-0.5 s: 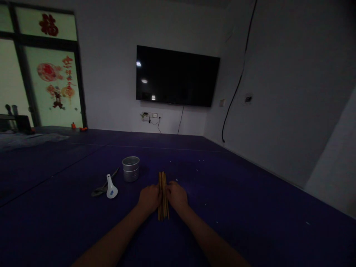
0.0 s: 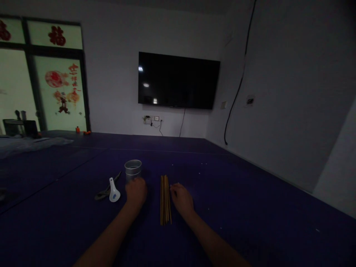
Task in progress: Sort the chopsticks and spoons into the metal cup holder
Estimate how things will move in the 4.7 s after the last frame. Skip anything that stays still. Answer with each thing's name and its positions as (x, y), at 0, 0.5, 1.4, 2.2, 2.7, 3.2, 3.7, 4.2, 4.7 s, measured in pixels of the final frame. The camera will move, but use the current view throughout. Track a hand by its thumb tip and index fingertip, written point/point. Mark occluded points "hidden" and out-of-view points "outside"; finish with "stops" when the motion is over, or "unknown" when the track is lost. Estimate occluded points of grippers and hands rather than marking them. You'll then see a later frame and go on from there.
white ceramic soup spoon: (113, 191) hidden hidden (166, 182) (161, 179) (171, 179) (176, 179) (176, 190) (174, 192)
left hand: (140, 184)/(140, 185) (112, 179)/(111, 178) (115, 176)/(114, 173) (162, 192)/(169, 182) (167, 196)/(174, 190) (166, 195)/(171, 191) (169, 196)/(171, 193) (167, 194)/(167, 194) (169, 201)/(172, 193)
right hand: (172, 189)/(168, 192) (172, 190)/(168, 192) (172, 189)/(168, 192) (164, 199)/(158, 192) (169, 192)/(165, 184) (172, 182)/(166, 189) (175, 181)/(174, 188) (173, 188)/(176, 196) (172, 191)/(173, 199)

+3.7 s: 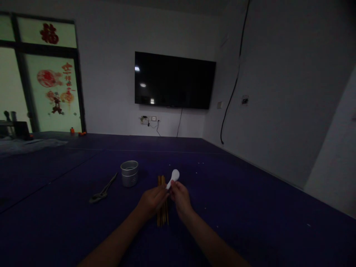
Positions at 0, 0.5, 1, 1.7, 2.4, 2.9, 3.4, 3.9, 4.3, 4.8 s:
white ceramic soup spoon: (173, 179) (173, 190) (172, 192) (169, 193) (167, 192) stops
metal spoon with wide handle: (105, 190) (105, 190) (105, 190) (105, 190) (105, 190) (105, 190) (107, 182) (110, 174) (112, 167) (173, 199)
left hand: (167, 196)/(168, 193) (164, 194)/(165, 194) (167, 201)/(169, 193) (168, 204)/(169, 193) (164, 201)/(165, 194) (159, 193)/(158, 194) (105, 183)/(101, 184) unknown
right hand: (172, 180)/(171, 188) (170, 188)/(173, 196) (170, 191)/(171, 199) (168, 191)/(168, 198) (166, 192)/(168, 196) (166, 191)/(167, 196) (169, 189)/(168, 197) (169, 190)/(168, 198) (170, 185)/(169, 194) (167, 183)/(165, 191)

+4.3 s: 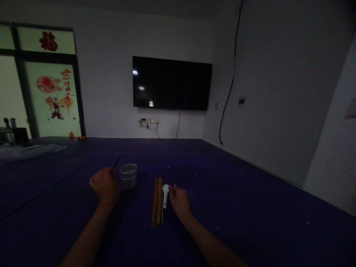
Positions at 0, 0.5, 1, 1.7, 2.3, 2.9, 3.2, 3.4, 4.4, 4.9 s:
metal spoon with wide handle: (111, 171) (172, 201) (175, 196) (174, 200) (174, 200) (172, 193) stops
long thin metal spoon: hidden (109, 189) (109, 189) (109, 189) (109, 189) (109, 189) (109, 189) (109, 189) (111, 185) (135, 169)
left hand: (113, 173)/(112, 171) (167, 201)/(171, 197) (166, 198)/(172, 192) (164, 205)/(171, 195) (162, 206)/(168, 194) (160, 205)/(167, 193) (159, 205)/(167, 193) (159, 202)/(166, 193) (107, 193)/(108, 192) (130, 179)/(133, 174)
right hand: (170, 187)/(169, 197) (166, 185)/(165, 193) (174, 183)/(171, 193) (172, 188)/(172, 195) (172, 192)/(172, 193) (170, 196)/(169, 193) (170, 195)/(169, 191) (170, 194)/(169, 191) (170, 194)/(169, 193) (171, 185)/(168, 187)

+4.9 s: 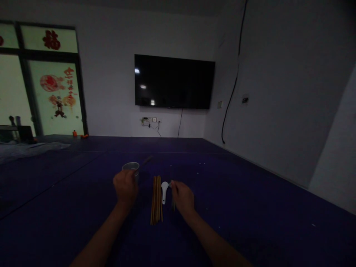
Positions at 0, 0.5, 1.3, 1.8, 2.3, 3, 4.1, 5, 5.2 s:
long thin metal spoon: (137, 168) (163, 193) (180, 192) (179, 193) (179, 193) (177, 186) stops
metal cup holder: (131, 173) (131, 173) (131, 173) (131, 173) (131, 173) (131, 174) hidden (193, 177) (193, 177)
left hand: (131, 177)/(134, 172) (158, 189)/(161, 187) (170, 206)/(175, 205) (175, 215)/(177, 213) unknown
right hand: (172, 183)/(170, 186) (160, 190)/(161, 205) (179, 190)/(179, 194) (179, 191)/(178, 195) (178, 192)/(178, 195) (173, 188)/(172, 186) unknown

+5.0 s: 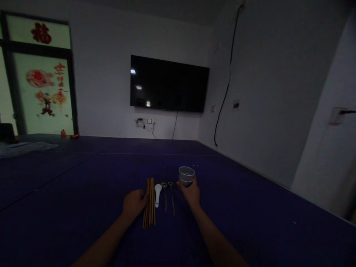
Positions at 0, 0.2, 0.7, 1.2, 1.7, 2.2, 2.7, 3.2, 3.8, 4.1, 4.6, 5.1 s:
right hand: (179, 182)/(194, 175) (178, 182)/(199, 175) (159, 196)/(156, 193) (154, 204)/(151, 203) (152, 206)/(150, 203) (153, 207)/(151, 204) (152, 206)/(151, 205) stops

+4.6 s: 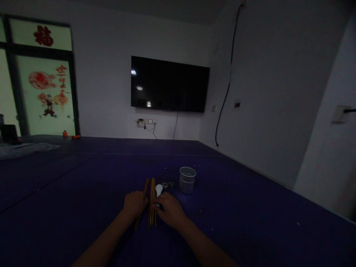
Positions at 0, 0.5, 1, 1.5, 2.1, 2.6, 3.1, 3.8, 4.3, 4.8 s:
small bunch of wooden chopsticks: (142, 202) (142, 202) (142, 201) (150, 184) (165, 191) (213, 176) (199, 171) stops
left hand: (145, 198)/(141, 202) (144, 198)/(142, 201) (144, 199)/(142, 202) (149, 187)/(148, 192) (160, 198)/(159, 200) (157, 194)/(154, 195) (154, 193)/(153, 195) (154, 195)/(152, 197) (153, 195)/(151, 200) (153, 198)/(148, 204)
right hand: (153, 207)/(152, 206) (153, 208)/(153, 208) (154, 207)/(153, 207) (161, 192)/(158, 190) (162, 190)/(159, 195) (207, 174)/(202, 171) (197, 170)/(196, 172) unknown

